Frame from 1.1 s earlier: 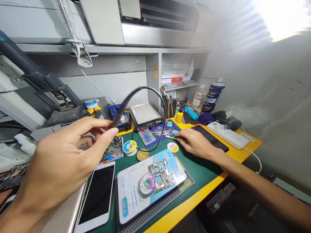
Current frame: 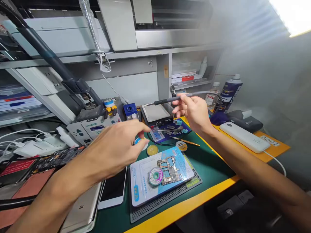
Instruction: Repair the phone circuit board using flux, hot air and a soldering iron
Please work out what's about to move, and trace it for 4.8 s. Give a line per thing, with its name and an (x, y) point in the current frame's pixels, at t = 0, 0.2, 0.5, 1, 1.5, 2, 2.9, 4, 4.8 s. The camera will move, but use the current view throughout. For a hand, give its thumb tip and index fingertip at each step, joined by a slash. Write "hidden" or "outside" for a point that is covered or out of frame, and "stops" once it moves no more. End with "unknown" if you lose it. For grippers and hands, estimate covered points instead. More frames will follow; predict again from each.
black soldering iron: (168, 100) (176, 107) (180, 110) (184, 110) (177, 119) (177, 122) (138, 104) (130, 110) (130, 110)
gold-handled craft knife: (186, 141) (186, 141) (186, 141) (186, 141) (186, 141) (186, 141) (186, 141) (193, 143) (190, 127)
round tin of yellow flux: (153, 150) (153, 150) (153, 148) (139, 145) (128, 150) (129, 151) (99, 141) hidden (132, 155)
left hand: (148, 135)/(149, 130) (146, 152)/(146, 143) (152, 153)/(152, 147) (135, 160)/(138, 143) (131, 166)/(131, 149) (131, 167)/(132, 151) (113, 147)/(108, 136) unknown
right hand: (178, 94)/(177, 96) (185, 104)/(187, 106) (188, 107)/(191, 107) (191, 109)/(192, 107) (184, 115)/(182, 115) (183, 117)/(181, 115) (138, 102)/(139, 105) (196, 147)/(198, 146) (190, 128)/(195, 132)

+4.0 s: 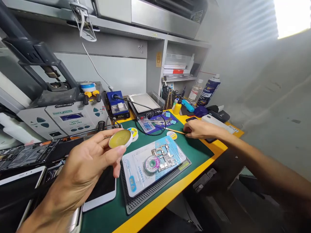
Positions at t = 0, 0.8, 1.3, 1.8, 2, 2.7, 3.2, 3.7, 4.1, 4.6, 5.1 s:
gold-handled craft knife: (181, 133) (181, 117) (169, 121) (167, 129) (165, 129) (162, 131) (160, 131) (160, 132) (159, 133) (162, 134) (166, 144)
round tin of yellow flux: hidden (130, 149) (133, 151) (136, 156) (136, 157) (135, 156) (134, 156) (134, 155) (132, 154) (129, 152) (130, 151)
right hand: (184, 135)/(186, 135) (182, 118)/(186, 121) (162, 126)/(161, 127) (159, 139)/(158, 137) (157, 139)/(157, 139) (157, 143)/(154, 137) (155, 138)/(154, 138) (154, 137)/(152, 141) (153, 136)/(151, 142) (153, 139)/(149, 141) (154, 153)/(143, 143)

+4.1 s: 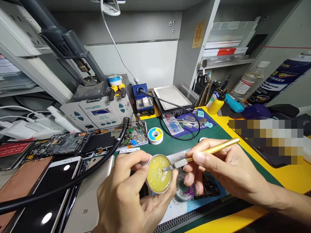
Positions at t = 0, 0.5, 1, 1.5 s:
gold-handled craft knife: (204, 153) (212, 160) (225, 185) (224, 172)
round tin of yellow flux: (159, 174) (156, 169) (157, 168) (159, 170)
left hand: (164, 170)/(158, 167) (162, 165)/(154, 163) (160, 166)/(148, 163) (160, 168)/(153, 164)
right hand: (193, 156)/(190, 165) (193, 162)/(188, 166) (193, 183)/(183, 175) (200, 173)/(194, 169)

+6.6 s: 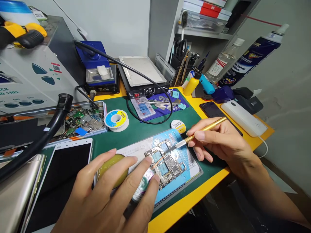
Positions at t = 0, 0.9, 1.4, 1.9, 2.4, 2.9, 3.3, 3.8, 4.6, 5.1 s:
gold-handled craft knife: (197, 134) (196, 134) (196, 133) (194, 139) (196, 141) (199, 143) (205, 150) (215, 178) (220, 190) (217, 179)
right hand: (194, 135)/(190, 136) (185, 133)/(188, 145) (191, 129)/(193, 141) (190, 139)/(184, 141) (193, 145)/(188, 141) (196, 144)/(193, 142) (195, 152)/(193, 152) (196, 174)/(194, 171) (204, 180)/(199, 183) (204, 178)/(198, 180)

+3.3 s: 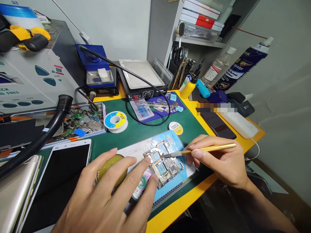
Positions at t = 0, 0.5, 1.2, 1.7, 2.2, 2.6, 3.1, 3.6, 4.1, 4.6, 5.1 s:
gold-handled craft knife: (200, 150) (209, 175) (214, 187) (211, 177) (205, 185) (207, 187) (210, 162) (200, 159) (211, 139) (193, 128) (201, 132)
round tin of yellow flux: (111, 170) (111, 170) (111, 170) (111, 170) (111, 170) (111, 170) (111, 170) (111, 170) (111, 170) (108, 180) (106, 192)
left hand: (143, 191)/(153, 181) (143, 188)/(154, 180) (144, 193)/(156, 181) (141, 192)/(156, 181) (138, 194)/(156, 181) (139, 193)/(155, 181) (141, 197)/(156, 183) (143, 197)/(159, 182) (94, 201)/(92, 159) (100, 193)/(96, 158) (95, 212)/(74, 168)
right hand: (191, 152)/(190, 152) (193, 173)/(190, 169) (199, 179)/(195, 180) (200, 177)/(194, 178) (203, 182)/(190, 186) (206, 184)/(193, 191) (207, 161)/(205, 162) (211, 157)/(203, 155) (226, 137)/(219, 130) (200, 118)/(200, 124) (202, 128)/(194, 135)

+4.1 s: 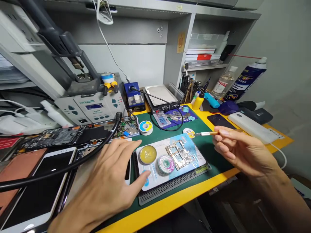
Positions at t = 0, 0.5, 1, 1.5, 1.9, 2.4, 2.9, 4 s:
gold-handled craft knife: (210, 133) (197, 127) (198, 126) (183, 156) (180, 161) (180, 163) (182, 165) (173, 138)
round tin of yellow flux: (148, 155) (147, 156) (148, 160) (147, 162) (148, 164) (149, 166) stops
left hand: (142, 165)/(141, 141) (144, 163)/(145, 139) (143, 169)/(140, 139) (151, 168)/(148, 139) (146, 169)/(140, 142) (147, 169)/(141, 144) stops
right hand: (218, 131)/(215, 128) (201, 120)/(202, 124) (198, 123)/(195, 129) (179, 155)/(177, 157) (170, 161)/(169, 168) (178, 164)/(165, 170) (177, 165)/(166, 170) (166, 146)/(167, 147)

